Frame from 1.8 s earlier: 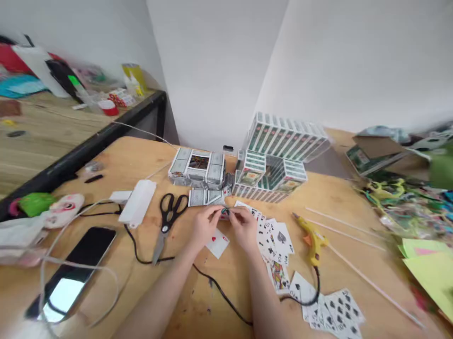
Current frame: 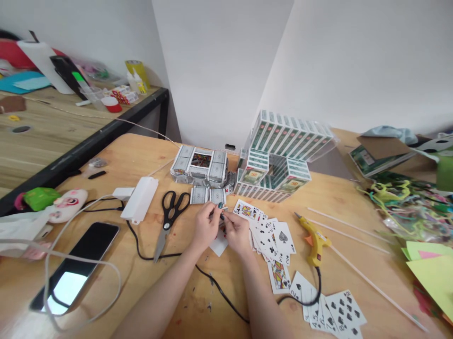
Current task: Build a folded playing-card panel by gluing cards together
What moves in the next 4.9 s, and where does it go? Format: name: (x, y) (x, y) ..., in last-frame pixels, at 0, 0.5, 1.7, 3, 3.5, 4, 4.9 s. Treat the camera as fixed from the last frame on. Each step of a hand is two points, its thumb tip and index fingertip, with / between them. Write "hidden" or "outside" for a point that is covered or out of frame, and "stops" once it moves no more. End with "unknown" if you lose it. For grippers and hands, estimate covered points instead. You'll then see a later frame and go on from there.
left hand: (218, 207)/(217, 219) (217, 205)/(221, 204) (220, 209)/(224, 199) (223, 210)/(227, 210) (228, 218)/(224, 221) (228, 222)/(224, 225) (227, 226)/(226, 225)
right hand: (225, 217)/(216, 217) (233, 207)/(230, 208) (231, 210)/(229, 203) (238, 208)/(235, 204) (240, 207)/(243, 208) unknown

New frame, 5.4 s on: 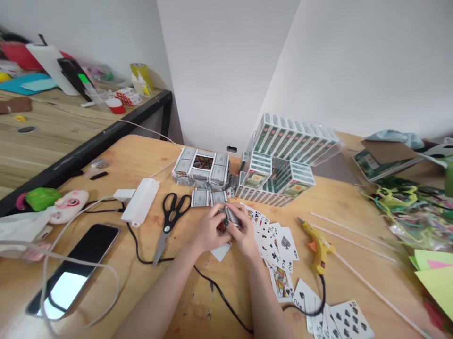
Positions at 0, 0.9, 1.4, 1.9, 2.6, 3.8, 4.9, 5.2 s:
folded playing-card bundle: (231, 217) (234, 219) (241, 216) (233, 219) (231, 213) stops
left hand: (229, 231)/(230, 226) (227, 231)/(232, 219) (225, 220)/(226, 220) (226, 221)/(226, 221) (231, 223)/(230, 201) (226, 220)/(229, 203) (225, 219)/(229, 203) (230, 222)/(232, 203)
right hand: (228, 222)/(226, 206) (227, 218)/(228, 205) (233, 215)/(237, 202) (224, 227)/(232, 202) (241, 214)/(239, 199) (237, 210)/(233, 212) (232, 215)/(229, 209) (239, 209)/(237, 212)

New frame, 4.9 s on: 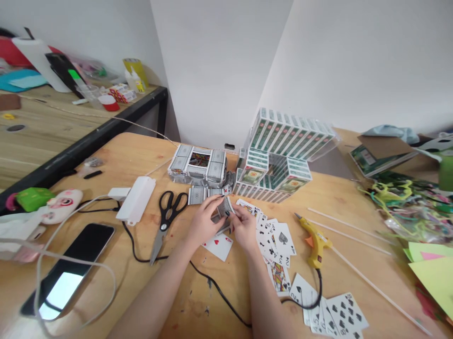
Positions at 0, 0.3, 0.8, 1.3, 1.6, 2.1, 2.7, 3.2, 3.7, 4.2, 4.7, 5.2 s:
folded playing-card bundle: (224, 210) (227, 212) (226, 216) (228, 207) (220, 224) (220, 224) (221, 224) (218, 219) (207, 209) hidden hidden hidden
left hand: (222, 216)/(226, 199) (227, 219)/(229, 200) (225, 213)/(218, 224) (222, 212)/(217, 222) (215, 202)/(214, 212) (214, 200)/(216, 214) (225, 234)/(224, 218) (222, 226)/(221, 214) (213, 212)/(211, 199) (201, 206)/(214, 201) (212, 206)/(215, 197) (201, 199)/(199, 188)
right hand: (229, 212)/(227, 206) (236, 206)/(235, 209) (233, 206)/(232, 222) (237, 204)/(235, 215) (236, 204)/(231, 211) (232, 208)/(229, 209) (230, 209)/(225, 209) (227, 212)/(221, 205) (229, 210)/(224, 205) (229, 211)/(223, 207) (223, 213)/(220, 203) (228, 207)/(229, 201)

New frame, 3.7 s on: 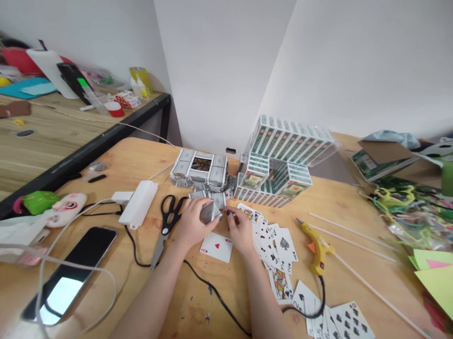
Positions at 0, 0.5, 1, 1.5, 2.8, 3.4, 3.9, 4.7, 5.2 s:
folded playing-card bundle: (209, 213) hidden hidden hidden (211, 203) (210, 208) (209, 206) (206, 205) (211, 208)
folded gray-backed card stack: (219, 200) (219, 200) (219, 203) (221, 203) (228, 208) (228, 210) (231, 212) (232, 218) (226, 217)
left hand: (215, 216)/(212, 203) (202, 210)/(215, 205) (213, 210)/(216, 202) (202, 203)/(200, 192) (207, 210)/(212, 197) (211, 212)/(215, 205) (207, 207)/(207, 200) (204, 207)/(203, 197) (209, 206)/(210, 196)
right hand: (230, 214)/(225, 209) (230, 215)/(224, 211) (225, 218)/(221, 207) (229, 212)/(230, 205) (224, 218)/(225, 208) (226, 218)/(228, 208) (228, 216)/(236, 200) (238, 213)/(238, 220) (230, 216)/(235, 204)

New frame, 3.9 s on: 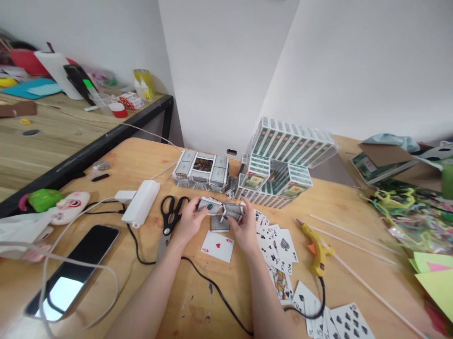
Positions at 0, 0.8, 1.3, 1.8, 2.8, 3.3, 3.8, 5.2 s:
folded playing-card bundle: (210, 206) (208, 206) (212, 208) (212, 213) (213, 214) (217, 215) (214, 223) (215, 230)
folded gray-backed card stack: (233, 211) (235, 218) (230, 214) (230, 214) (227, 218) (229, 218) (228, 228) (226, 232)
left hand: (209, 207)/(209, 200) (205, 207)/(205, 198) (211, 206)/(211, 197) (208, 219)/(218, 200) (213, 209)/(214, 202) (213, 208)/(214, 202) (207, 205)/(210, 206) (208, 205)/(218, 209)
right hand: (229, 217)/(237, 201) (239, 214)/(239, 220) (231, 216)/(236, 204) (230, 219)/(231, 210) (234, 209)/(230, 214) (238, 208)/(234, 216) (241, 210)/(237, 224) (240, 210)/(236, 211)

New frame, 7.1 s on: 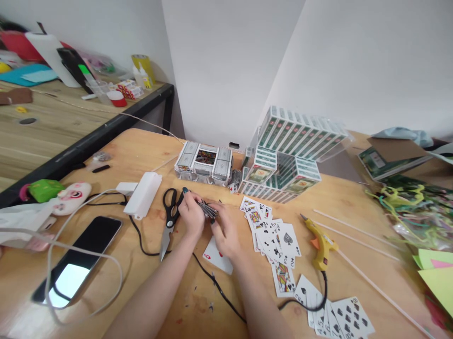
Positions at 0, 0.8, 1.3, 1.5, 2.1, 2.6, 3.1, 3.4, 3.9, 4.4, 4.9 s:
folded playing-card bundle: (207, 209) (228, 209) (226, 208) (223, 207) (226, 205) (226, 206) (229, 207) (228, 208) (227, 205) (229, 210) (229, 204)
left hand: (190, 192)/(199, 202) (219, 198)/(226, 201) (220, 198)/(224, 198) (213, 200)/(223, 198) (220, 211)/(227, 199) (225, 214)/(228, 198) (223, 201)/(226, 200) (222, 200)/(225, 199) (219, 210)/(226, 201) (218, 208)/(226, 208) (222, 206)/(224, 202)
right hand: (214, 223)/(209, 207) (227, 218)/(225, 203) (233, 205)/(227, 204) (233, 204)/(226, 204) (236, 202)/(229, 201) (234, 203)/(230, 203) (230, 212)/(227, 203) (227, 216)/(224, 201) (231, 211)/(227, 204) (237, 215)/(230, 210) (228, 209)/(233, 205)

